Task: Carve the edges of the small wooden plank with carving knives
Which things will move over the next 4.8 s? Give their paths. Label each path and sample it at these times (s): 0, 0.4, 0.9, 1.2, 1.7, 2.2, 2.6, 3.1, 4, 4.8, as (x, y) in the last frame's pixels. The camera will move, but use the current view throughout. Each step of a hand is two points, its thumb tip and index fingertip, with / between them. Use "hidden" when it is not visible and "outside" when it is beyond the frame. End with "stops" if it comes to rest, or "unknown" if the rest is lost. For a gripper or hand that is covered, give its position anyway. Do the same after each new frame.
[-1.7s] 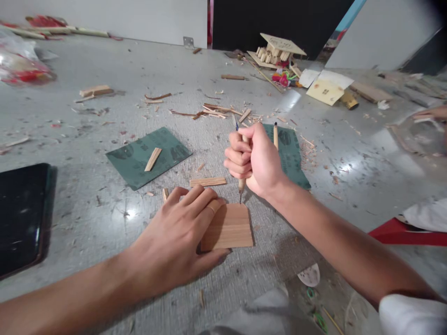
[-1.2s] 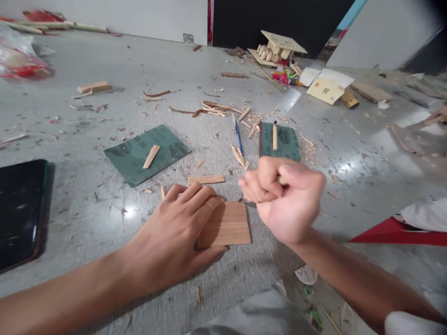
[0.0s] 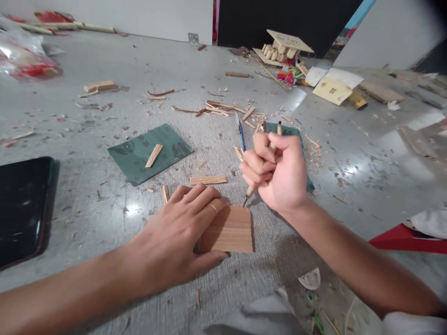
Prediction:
small wooden plank: (226, 229) (236, 228) (230, 224) (229, 227) (224, 228) (223, 225) stops
wooden-handled carving knife: (254, 183) (290, 188) (295, 202) (295, 228) (270, 213) (243, 196) (242, 203) (240, 189) (240, 187) (241, 183)
left hand: (226, 248)/(230, 211) (223, 234)/(236, 223) (221, 231)/(227, 226) (229, 232)/(223, 230) (236, 228)/(227, 204) (227, 244)/(216, 219) (227, 245)/(214, 222) (228, 247)/(216, 221) (227, 246)/(217, 220) (223, 246)/(217, 215)
right hand: (269, 132)/(279, 163) (377, 112)/(356, 166) unknown

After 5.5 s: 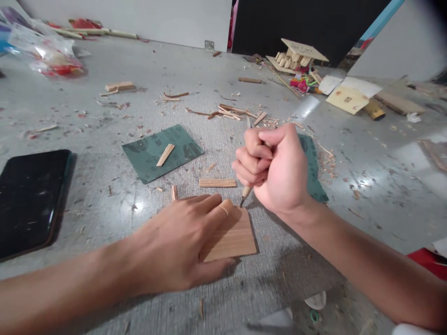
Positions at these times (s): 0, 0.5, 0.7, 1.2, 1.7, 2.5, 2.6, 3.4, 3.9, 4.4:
small wooden plank: (229, 235) (235, 249) (234, 247) (234, 247) (233, 247) (231, 234) (232, 229) (232, 240) (233, 239) (236, 229)
wooden-handled carving knife: (248, 188) (272, 178) (263, 190) (256, 195) (258, 194) (273, 188) (275, 194) (275, 198) (266, 197) (281, 185)
left hand: (234, 267)/(232, 237) (232, 267)/(240, 233) (232, 269)/(239, 235) (231, 268)/(236, 235) (234, 268)/(239, 230) (229, 247)/(234, 222) (229, 244)/(234, 213) (236, 265)/(232, 228) (237, 264)/(232, 226) (233, 244)/(237, 219)
right hand: (247, 134)/(267, 163) (302, 115)/(318, 151) (287, 134)/(305, 167) (263, 143)/(285, 170) (259, 137)/(277, 162) (252, 202)/(265, 202) (250, 207)/(259, 206) (344, 123)/(323, 190) (328, 119)/(313, 185) (341, 73)/(334, 151)

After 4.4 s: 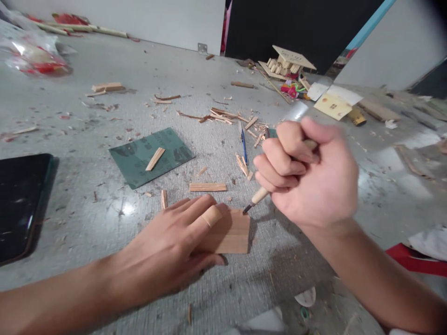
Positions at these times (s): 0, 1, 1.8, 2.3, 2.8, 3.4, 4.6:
small wooden plank: (225, 233) (223, 219) (224, 215) (208, 228) (215, 220) stops
wooden-handled carving knife: (264, 192) (271, 231) (270, 228) (260, 205) hidden hidden (258, 163)
left hand: (221, 248)/(226, 223) (229, 232)/(222, 229) (231, 229)/(218, 231) (216, 206)/(206, 213) (185, 202)/(186, 234) (203, 191)/(247, 205) unknown
right hand: (313, 93)/(311, 161) (328, 132)/(389, 222) (334, 151)/(380, 222) (327, 131)/(321, 192) (312, 129)/(330, 166) (260, 152)/(279, 170) (250, 193)/(257, 178)

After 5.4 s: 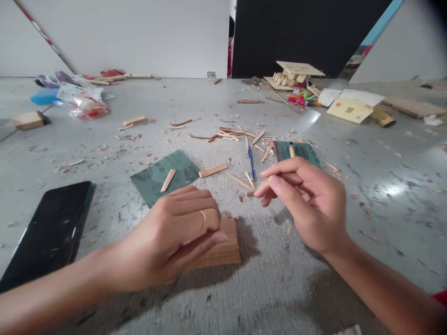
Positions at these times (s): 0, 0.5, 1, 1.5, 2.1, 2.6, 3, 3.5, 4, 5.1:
small wooden plank: (218, 245) (218, 245) (218, 245) (218, 245) (216, 243) (231, 231) (228, 233) (223, 218) (230, 223) (235, 214)
wooden-handled carving knife: (253, 193) (253, 193) (253, 193) (253, 193) (254, 195) (281, 186) (286, 243) (288, 220) (286, 219) hidden
left hand: (224, 227)/(218, 241) (224, 275)/(248, 267) (226, 278)/(244, 271) (222, 268)/(245, 274) (217, 273)/(208, 231) (235, 256)/(232, 212) (234, 247)/(234, 219) (228, 236)/(230, 197) (228, 246)/(226, 210) (234, 235)/(228, 191)
right hand: (270, 180)/(262, 181) (260, 206)/(251, 204) (267, 292)/(253, 275) (267, 282)/(262, 288) (254, 200)/(249, 196) (281, 181)/(278, 186) (352, 212)/(361, 244) (315, 180)/(328, 209) (321, 165)/(338, 196) unknown

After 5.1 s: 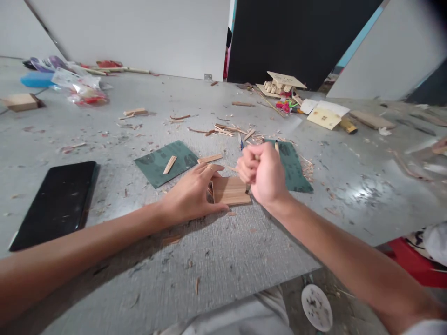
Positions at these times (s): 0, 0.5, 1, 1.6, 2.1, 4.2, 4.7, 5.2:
small wooden plank: (230, 191) (231, 191) (228, 190) (231, 194) (231, 194) (228, 194) (228, 196) (222, 185)
wooden-handled carving knife: hidden (261, 175) (274, 169) (260, 183) (257, 184) hidden hidden (280, 166)
left hand: (228, 208)/(224, 173) (228, 204)/(230, 164) (225, 206)/(225, 181) (238, 213)/(227, 188) (238, 211)/(230, 189) (230, 212)/(230, 184) (232, 213)/(229, 183) (200, 172)/(198, 178)

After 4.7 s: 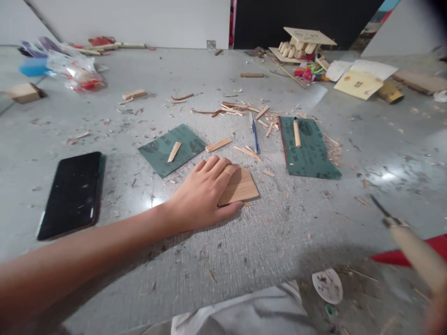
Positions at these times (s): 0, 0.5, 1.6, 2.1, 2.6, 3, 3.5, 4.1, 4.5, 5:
small wooden plank: (239, 187) (231, 177) (248, 174) (243, 175) (244, 193) stops
wooden-handled carving knife: hidden (317, 157) (302, 142) (294, 145) (279, 161) (273, 160) (272, 162) stops
left hand: (243, 204)/(240, 171) (206, 160)/(204, 166) (246, 204)/(240, 173) (244, 211)/(241, 169) (248, 228)/(253, 188) (245, 228)/(251, 190) (248, 228)/(253, 186) (248, 233)/(251, 188) stops

